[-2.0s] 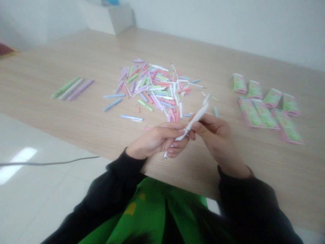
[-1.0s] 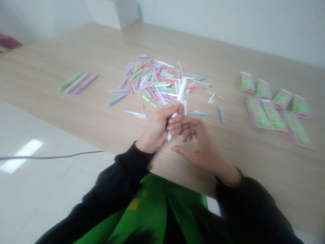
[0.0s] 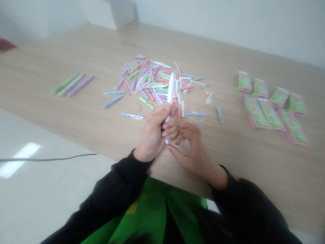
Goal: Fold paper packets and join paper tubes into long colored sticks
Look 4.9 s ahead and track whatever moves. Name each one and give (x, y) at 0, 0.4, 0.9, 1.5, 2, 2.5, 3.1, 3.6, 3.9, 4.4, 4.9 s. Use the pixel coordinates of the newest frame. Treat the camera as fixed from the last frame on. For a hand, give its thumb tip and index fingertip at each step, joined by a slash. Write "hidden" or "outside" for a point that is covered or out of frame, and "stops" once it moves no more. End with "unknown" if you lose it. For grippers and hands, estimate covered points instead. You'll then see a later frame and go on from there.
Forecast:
white pen: (170, 106) (159, 102) (154, 100) (197, 133) (203, 131) (202, 133) (205, 131) (203, 130) (205, 128) (210, 126) (212, 123)
left hand: (172, 99)/(172, 115) (162, 96)/(165, 113) (161, 96)/(162, 115) (193, 140)/(194, 148) (194, 142)/(197, 145) (192, 139)/(190, 145) (198, 144)/(193, 153) (198, 138)/(201, 141) (198, 135)/(197, 148) (198, 136)/(188, 150) (195, 136)/(190, 150)
right hand: (167, 146)/(173, 131) (165, 143)/(171, 151) (167, 146)/(166, 142) (200, 129)/(195, 133) (207, 127)/(200, 132) (205, 132)/(198, 135) (204, 130)/(198, 131) (196, 132)/(191, 136) (198, 133)/(192, 133) (213, 124)/(201, 127) (220, 117)/(207, 121)

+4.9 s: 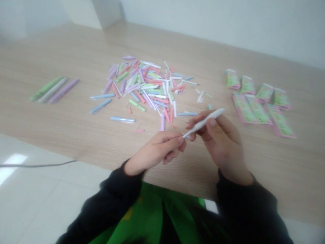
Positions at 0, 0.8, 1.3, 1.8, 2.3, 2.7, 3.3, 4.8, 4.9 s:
white pen: (202, 124) (205, 122) (214, 118) (219, 120) (203, 130) (234, 119) (205, 127) (215, 133) (213, 133)
left hand: (186, 138)/(182, 152) (185, 140)/(185, 149) (185, 141)/(182, 152) (185, 139)/(183, 149) (184, 138)/(183, 148) (184, 135)/(187, 143) (185, 140)/(182, 150) (186, 145)/(182, 155) (186, 144)/(182, 155)
right hand: (208, 118)/(197, 122) (216, 107)/(208, 115) (228, 106)/(218, 112) (227, 111)/(221, 118) (194, 125)/(190, 131) (247, 107)/(238, 115) (212, 118)/(202, 120) (254, 102)/(230, 117) (244, 105)/(226, 118)

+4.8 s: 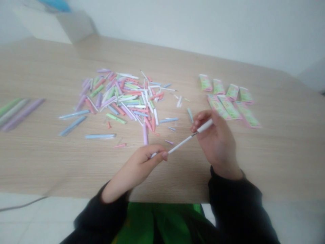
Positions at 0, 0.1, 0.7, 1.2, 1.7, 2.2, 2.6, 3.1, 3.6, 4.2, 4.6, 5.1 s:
white pen: (190, 137) (189, 138) (176, 140) (173, 142) (180, 138) (176, 144) (178, 143) (177, 147) (174, 146) (178, 146) (185, 139) (183, 137)
left hand: (168, 153)/(166, 164) (168, 152)/(165, 163) (162, 147)/(162, 157) (161, 147)/(162, 159) (165, 154)/(164, 144) (166, 156)/(171, 158) (168, 153)/(169, 160) (171, 156)/(176, 155) (168, 152)/(172, 156) (167, 154)/(165, 165) (172, 149)/(174, 156) (176, 146)/(176, 159)
right hand: (215, 106)/(200, 121) (208, 110)/(197, 123) (179, 128)/(170, 144) (175, 132)/(166, 147) (183, 127)/(176, 144) (169, 139)/(168, 156) (171, 137)/(171, 155) (171, 138)/(164, 150) (171, 138)/(156, 142) (174, 143)/(163, 151) (175, 141)/(180, 142) (180, 136)/(175, 140)

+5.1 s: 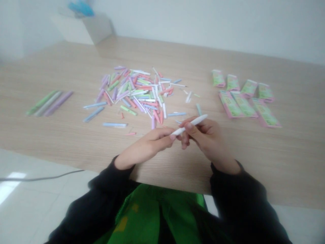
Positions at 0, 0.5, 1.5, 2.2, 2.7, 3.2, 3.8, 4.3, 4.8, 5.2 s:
white pen: (188, 126) (185, 126) (184, 125) (185, 125) (184, 125) (183, 125) (185, 123) (184, 125) (179, 134) (182, 127)
left hand: (180, 135)/(180, 148) (179, 133)/(178, 133) (182, 131)/(174, 135) (182, 128)/(173, 135) (182, 130)/(177, 135) (180, 131)/(179, 136) (177, 130)/(178, 134) (175, 129)/(173, 144) (176, 134)/(176, 156) (183, 132)/(181, 145)
right hand: (185, 124)/(180, 129) (190, 118)/(187, 124) (186, 119)/(190, 124) (185, 119)/(187, 126) (186, 119)/(188, 125) (188, 117)/(191, 125) (188, 116)/(190, 124) (185, 118)/(188, 125) (183, 121)/(187, 130) (182, 121)/(184, 129)

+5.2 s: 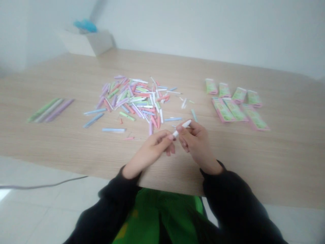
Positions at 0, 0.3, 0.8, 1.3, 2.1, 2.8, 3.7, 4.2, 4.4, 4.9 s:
white pen: (178, 131) (171, 144) (177, 134) (181, 131) (182, 141) (216, 117) (207, 125) stops
green and pink paper box: (222, 109) (222, 109) (222, 109) (222, 109) (222, 109) (222, 109) (220, 106) (229, 98) (208, 99) (164, 149)
left hand: (178, 136)/(176, 147) (174, 141)/(179, 153) (174, 139)/(177, 140) (177, 140)/(183, 143) (181, 171)/(192, 146) (163, 135)/(169, 126) (171, 145)/(179, 146) (171, 141)/(178, 139) (171, 135)/(165, 114) (175, 157)/(177, 145)
right hand: (176, 125)/(179, 133) (171, 131)/(176, 138) (177, 124)/(181, 134) (185, 120)/(186, 133) (185, 119)/(180, 130) (211, 115)/(214, 124) (219, 115)/(226, 116) (231, 112)/(233, 109) (209, 125)/(201, 119) (184, 147)/(183, 139)

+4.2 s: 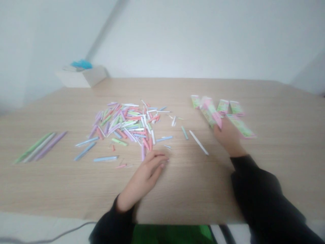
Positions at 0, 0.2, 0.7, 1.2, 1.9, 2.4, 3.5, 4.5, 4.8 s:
green and pink paper box: (211, 113) (184, 125) (146, 182) (136, 193) (143, 183) (138, 183) (117, 186) (117, 189) (118, 182)
left hand: (162, 164)/(170, 160) (158, 160)/(153, 138) (166, 182)/(167, 169) (163, 187)/(166, 162) (172, 185)/(164, 159) (181, 204)/(164, 152) (154, 200)/(156, 163) (153, 195)/(151, 158) (140, 192)/(146, 170)
right hand: (216, 124)/(218, 121) (193, 145)/(187, 139) (171, 172)/(170, 164) (158, 168)/(162, 159) (163, 186)/(159, 177) (171, 198)/(158, 187) (159, 180)/(144, 177) (144, 179)/(140, 168) (198, 137)/(203, 141)

